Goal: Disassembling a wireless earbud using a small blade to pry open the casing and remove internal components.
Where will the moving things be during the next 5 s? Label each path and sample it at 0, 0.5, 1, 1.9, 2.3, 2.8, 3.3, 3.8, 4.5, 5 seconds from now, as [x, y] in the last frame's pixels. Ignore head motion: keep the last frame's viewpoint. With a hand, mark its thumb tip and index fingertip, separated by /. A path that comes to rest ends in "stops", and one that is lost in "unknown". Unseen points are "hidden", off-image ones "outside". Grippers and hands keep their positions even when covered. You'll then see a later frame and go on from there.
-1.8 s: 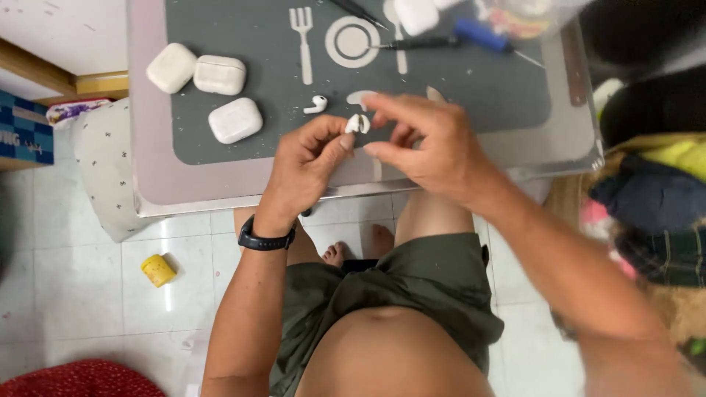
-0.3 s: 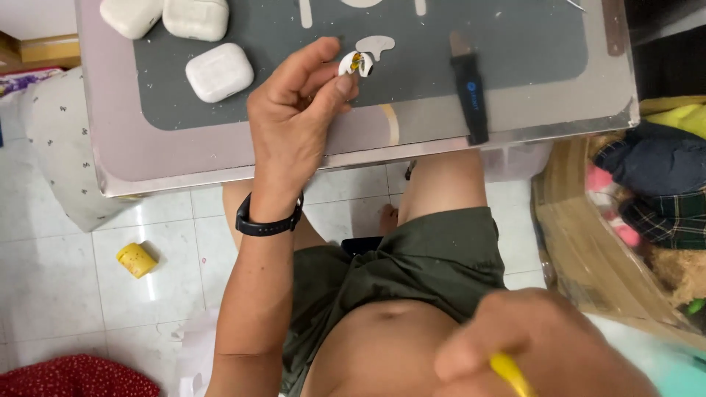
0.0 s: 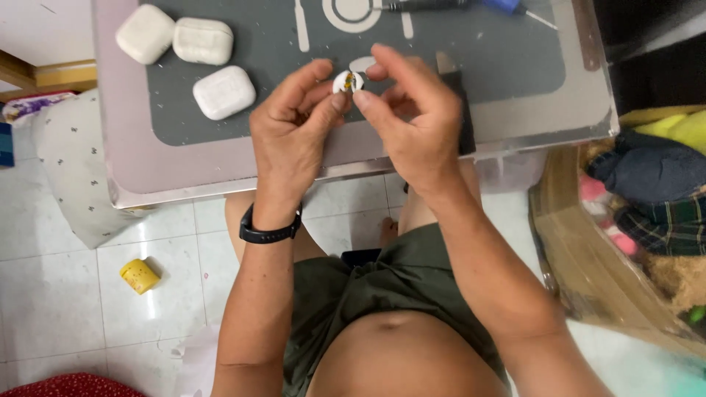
opened white earbud with yellow battery: [349, 82] [354, 90] [357, 91] [354, 91] [330, 102] [338, 114] [341, 112] [340, 111] [342, 124] [342, 124]
left hand: [342, 101]/[328, 65] [347, 107]/[343, 73] [347, 106]/[343, 70] [344, 104]/[349, 82] [329, 96]/[329, 90] [342, 107]/[338, 100] [346, 108]/[339, 100] [346, 112]/[338, 100] [348, 121]/[343, 112] [349, 123]/[344, 113]
right hand: [364, 105]/[373, 63] [354, 108]/[357, 66] [369, 94]/[360, 69] [354, 100]/[362, 81] [346, 123]/[348, 117] [342, 129]/[341, 107] [343, 130]/[344, 103] [348, 125]/[345, 113] [346, 137]/[345, 129] [346, 142]/[347, 123]

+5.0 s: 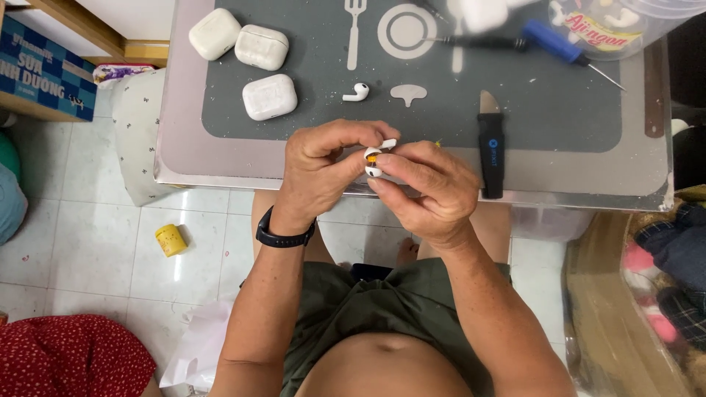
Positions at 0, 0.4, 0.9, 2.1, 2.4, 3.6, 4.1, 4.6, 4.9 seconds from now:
opened white earbud with yellow battery: [374, 158] [371, 158] [370, 129] [378, 110] [369, 112] [370, 132] [374, 129] stops
left hand: [381, 157]/[378, 147] [380, 160]/[374, 151] [381, 142]/[385, 141] [379, 122]/[385, 122] [376, 124]/[381, 123] [370, 156]/[372, 112] [366, 141]/[363, 116] [363, 136]/[366, 116] [363, 135]/[368, 115]
right hand: [374, 175]/[378, 158] [395, 153]/[395, 135] [387, 145]/[381, 139] [393, 130]/[384, 121] [392, 132]/[386, 126] [388, 143]/[393, 135] [392, 139]/[395, 126] stops

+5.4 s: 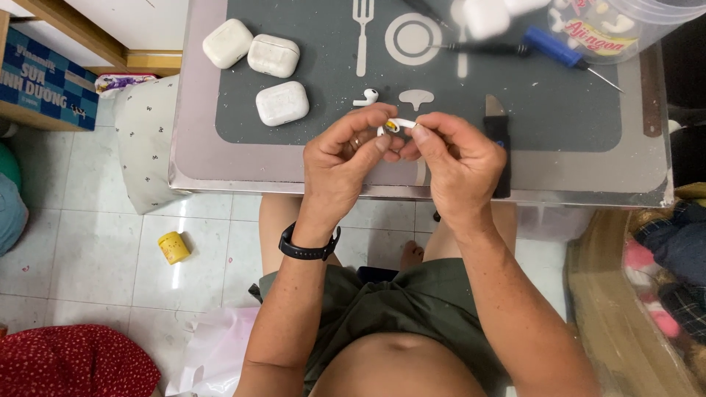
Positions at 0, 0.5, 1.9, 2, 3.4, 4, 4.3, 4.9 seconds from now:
opened white earbud with yellow battery: [395, 125] [394, 127] [413, 129] [411, 128] [406, 134] stops
left hand: [384, 136]/[386, 115] [392, 137]/[391, 117] [406, 143]/[401, 122] [405, 143]/[403, 126] [395, 144]/[396, 134] [398, 147]/[394, 129] [392, 143]/[388, 135] [393, 148]/[390, 128]
right hand: [417, 133]/[418, 122] [415, 129]/[416, 119] [420, 136]/[438, 106] [419, 135]/[438, 105] [420, 139]/[443, 101] [417, 139]/[438, 104] [416, 140]/[434, 106] [412, 144]/[428, 109]

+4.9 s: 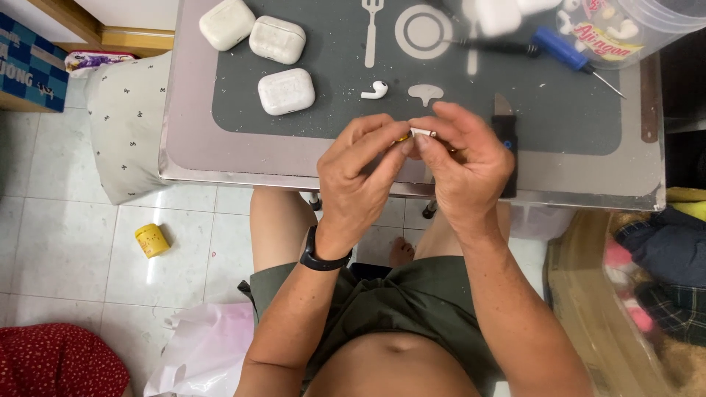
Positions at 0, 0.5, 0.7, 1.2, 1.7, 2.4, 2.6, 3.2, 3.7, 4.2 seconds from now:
left hand: [407, 144]/[407, 124] [402, 145]/[404, 133] [401, 145]/[405, 134] [402, 145]/[404, 136] [399, 143]/[401, 134] [393, 139]/[396, 131] [407, 147]/[403, 123] [401, 157]/[391, 109] [400, 156]/[388, 103] [399, 158]/[390, 109]
right hand: [422, 141]/[441, 105] [428, 139]/[447, 100] [431, 137]/[447, 100] [430, 136]/[446, 97] [430, 136]/[448, 99] [427, 138]/[447, 102] [428, 136]/[447, 102] [432, 134]/[455, 101] [435, 135]/[458, 103] [436, 136]/[459, 105]

